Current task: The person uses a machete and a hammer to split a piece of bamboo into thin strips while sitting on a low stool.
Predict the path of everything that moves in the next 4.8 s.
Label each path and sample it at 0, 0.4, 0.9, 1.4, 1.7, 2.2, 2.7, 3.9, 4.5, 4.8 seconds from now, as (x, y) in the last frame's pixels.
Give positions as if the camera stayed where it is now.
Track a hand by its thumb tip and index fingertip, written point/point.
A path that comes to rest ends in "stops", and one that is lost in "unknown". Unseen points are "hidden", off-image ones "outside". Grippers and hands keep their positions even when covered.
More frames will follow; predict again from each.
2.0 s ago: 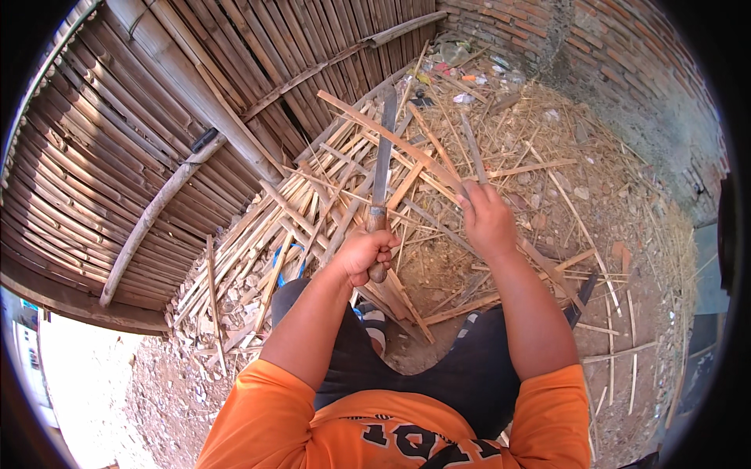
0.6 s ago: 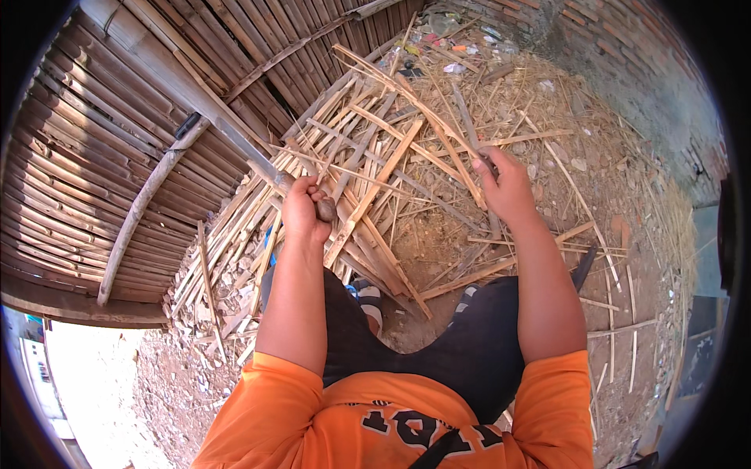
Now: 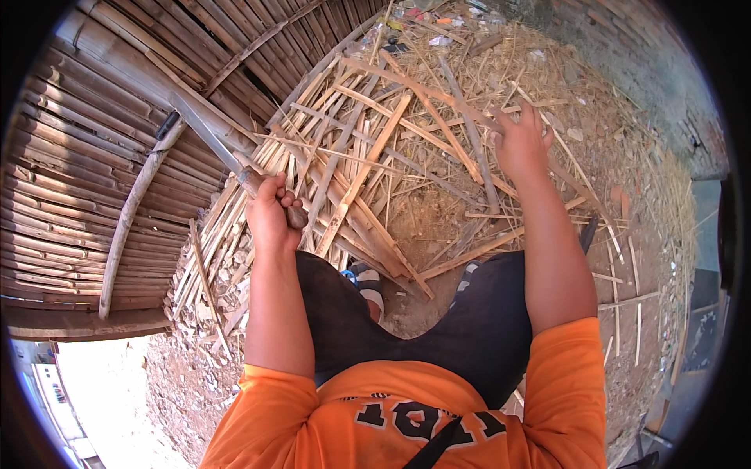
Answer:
machete with wooden handle: (232, 162) (288, 134) (422, 124) (550, 123) (583, 132) (569, 143) (562, 144) (575, 152) (568, 144) (574, 155)
long thin bamboo strip: (481, 117) (467, 162) stops
wide tan bamboo slat: (366, 168) (366, 168) (366, 168) (366, 168) (366, 168) (366, 168) (344, 168) (439, 120) stops
grey weathered bamboo slat: (343, 141) (343, 141) (343, 141) (343, 141) (343, 141) (343, 141) (343, 141) (354, 136) (416, 152) (416, 152)
bunch of split bamboo pieces: (358, 215) (358, 215) (358, 215) (358, 215) (358, 215) (358, 215) (358, 215) (358, 215) (358, 215) (331, 182)
left hand: (276, 177)/(275, 181) (323, 148)/(326, 162) (433, 170)/(425, 176) (305, 259)/(292, 249) (324, 282)/(312, 276) (325, 257)/(315, 255) (288, 250)/(284, 257) (342, 209)/(330, 215) (389, 215)/(380, 200) (356, 248)/(375, 220)
right hand: (495, 135)/(497, 115) (427, 184)/(435, 173) (430, 204)/(416, 187) (564, 162)/(555, 175) (586, 167)/(578, 177) (579, 165)/(572, 172) (567, 173)/(569, 176) (582, 183)/(584, 186) (575, 175)/(577, 179) (581, 184)/(583, 186)

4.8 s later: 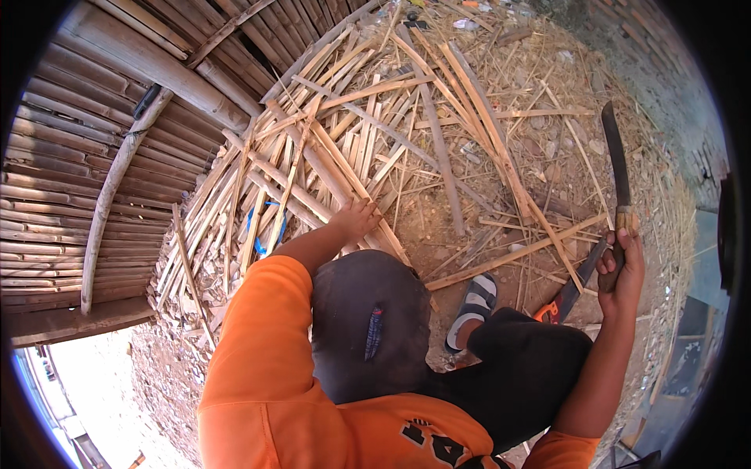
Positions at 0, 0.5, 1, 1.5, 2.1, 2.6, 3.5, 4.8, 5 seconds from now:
machete with wooden handle: (622, 193) (615, 189) (624, 197) (660, 216) (663, 225) (648, 213) (634, 197) (308, 234) (339, 249)
bunch of split bamboo pieces: (340, 188) (344, 190) (354, 189) (412, 106) (449, 107) stops
long pale bamboo slat: hidden hidden hidden hidden hidden (356, 175) (356, 175) (351, 78) (372, 77)
left hand: (356, 246)/(380, 216) (375, 246)/(385, 232) (377, 241)/(390, 212) (416, 135)/(416, 91) (460, 102)/(427, 69) (313, 246)/(293, 226) (343, 174)/(322, 150) (251, 278)/(272, 299) (271, 303)/(289, 322)
right hand: (624, 229)/(623, 228) (619, 226)/(618, 225) (628, 234)/(626, 235) (656, 254)/(653, 255) (657, 260)/(654, 258) (647, 249)/(644, 249) (636, 236)/(634, 234) (423, 266)/(409, 226) (441, 268)/(437, 234)

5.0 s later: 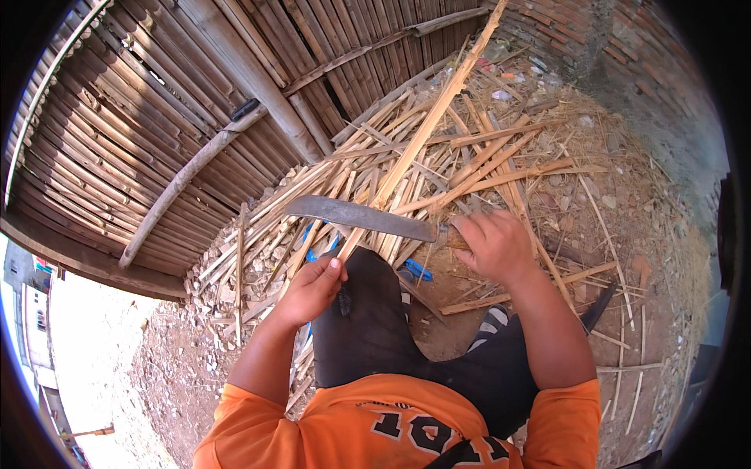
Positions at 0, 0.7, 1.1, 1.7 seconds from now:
machete with wooden handle: (393, 225) (488, 161) (538, 151) (590, 157)
long pale bamboo slat: (425, 129) (417, 205) (485, 157) (540, 115)
left hand: (337, 258)/(343, 280) (307, 245)/(307, 230) (382, 273)/(381, 272) (485, 299)/(475, 280)
right hand: (458, 252)/(456, 218) (517, 218)/(524, 200) (520, 208)/(525, 200) (547, 199)/(560, 193)

